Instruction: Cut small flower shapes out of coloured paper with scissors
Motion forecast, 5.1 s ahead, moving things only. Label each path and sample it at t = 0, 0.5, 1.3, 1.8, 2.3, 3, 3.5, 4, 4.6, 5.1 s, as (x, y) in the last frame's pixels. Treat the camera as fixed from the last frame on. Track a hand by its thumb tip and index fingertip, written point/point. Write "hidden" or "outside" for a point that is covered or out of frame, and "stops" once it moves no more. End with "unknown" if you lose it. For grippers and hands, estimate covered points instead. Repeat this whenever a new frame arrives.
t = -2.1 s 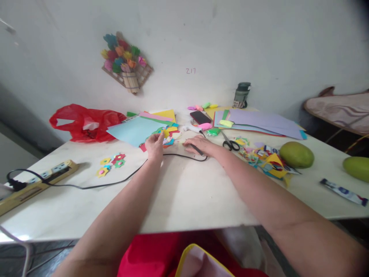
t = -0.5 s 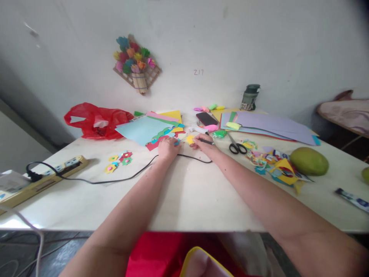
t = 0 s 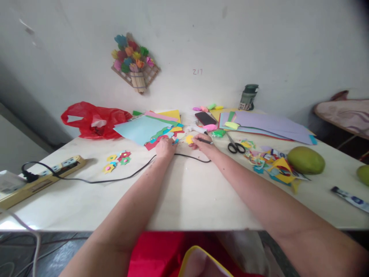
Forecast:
small yellow paper flower: (189, 139) (189, 140) (190, 139) (189, 139) (189, 139) (190, 139) (189, 139) (190, 139) (189, 140) (197, 133)
black pen: (204, 141) (204, 141) (204, 140) (204, 140) (204, 140) (203, 140) (204, 140) (204, 141) (204, 141) (211, 138)
left hand: (177, 144)/(175, 143) (173, 142)/(173, 144) (171, 142)/(171, 143) (172, 140)/(171, 141) (174, 143)/(171, 141) (175, 145)/(174, 142) (173, 144)/(173, 144) (180, 143)/(174, 142) (173, 143)/(172, 143) (173, 135)/(174, 136)
right hand: (192, 139)/(193, 142) (192, 139)/(193, 142) (192, 138)/(193, 142) (193, 139)/(193, 142) (193, 139)/(194, 142) (192, 139)/(193, 142) (193, 139)/(193, 142) (192, 139)/(193, 142) (192, 139)/(193, 142) (199, 133)/(199, 137)

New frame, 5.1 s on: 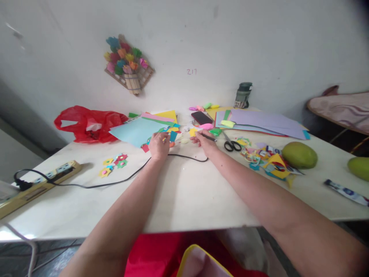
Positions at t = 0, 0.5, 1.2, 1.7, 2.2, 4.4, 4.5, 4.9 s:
small blue paper piece: (173, 136) (186, 149) (187, 150) (187, 150) (186, 151) (185, 132) stops
small yellow paper flower: (193, 132) (192, 134) (190, 136) (189, 139) (189, 143) (188, 147) stops
black pen: (207, 137) (206, 137) (204, 137) (201, 139) (200, 141) hidden hidden hidden
left hand: (169, 136)/(170, 137) (183, 150)/(185, 149) (182, 150)/(183, 148) (186, 150)/(182, 151) (185, 150)/(181, 149) (186, 136)/(179, 134) (184, 135)/(176, 137) (187, 134)/(178, 137)
right hand: (195, 133)/(195, 136) (194, 134)/(195, 137) (193, 136)/(194, 141) (193, 139)/(194, 143) (192, 142)/(194, 146) (219, 137)/(221, 137) (224, 140)/(224, 139) (231, 147)/(227, 144)

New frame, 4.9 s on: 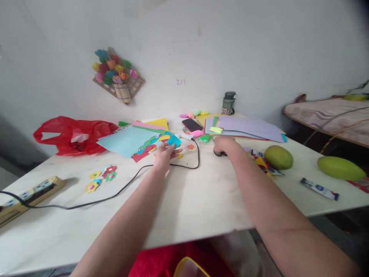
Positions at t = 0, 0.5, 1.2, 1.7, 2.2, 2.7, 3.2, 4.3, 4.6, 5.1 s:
black-handled scissors: (219, 149) (225, 143) (232, 145) (231, 147) stops
small blue paper piece: (174, 142) (201, 138) (210, 139) (212, 140) (211, 141) stops
left hand: (178, 143)/(170, 146) (204, 140)/(202, 140) (211, 142)/(212, 140) (215, 143)/(214, 143) stops
right hand: (220, 153)/(217, 150) (226, 148)/(226, 148) (221, 145)/(226, 147) (220, 149)/(226, 153) (221, 150)/(226, 154) (221, 150)/(227, 154) (224, 150)/(230, 154) (227, 151)/(232, 155) (223, 148)/(228, 155) (222, 149)/(227, 155)

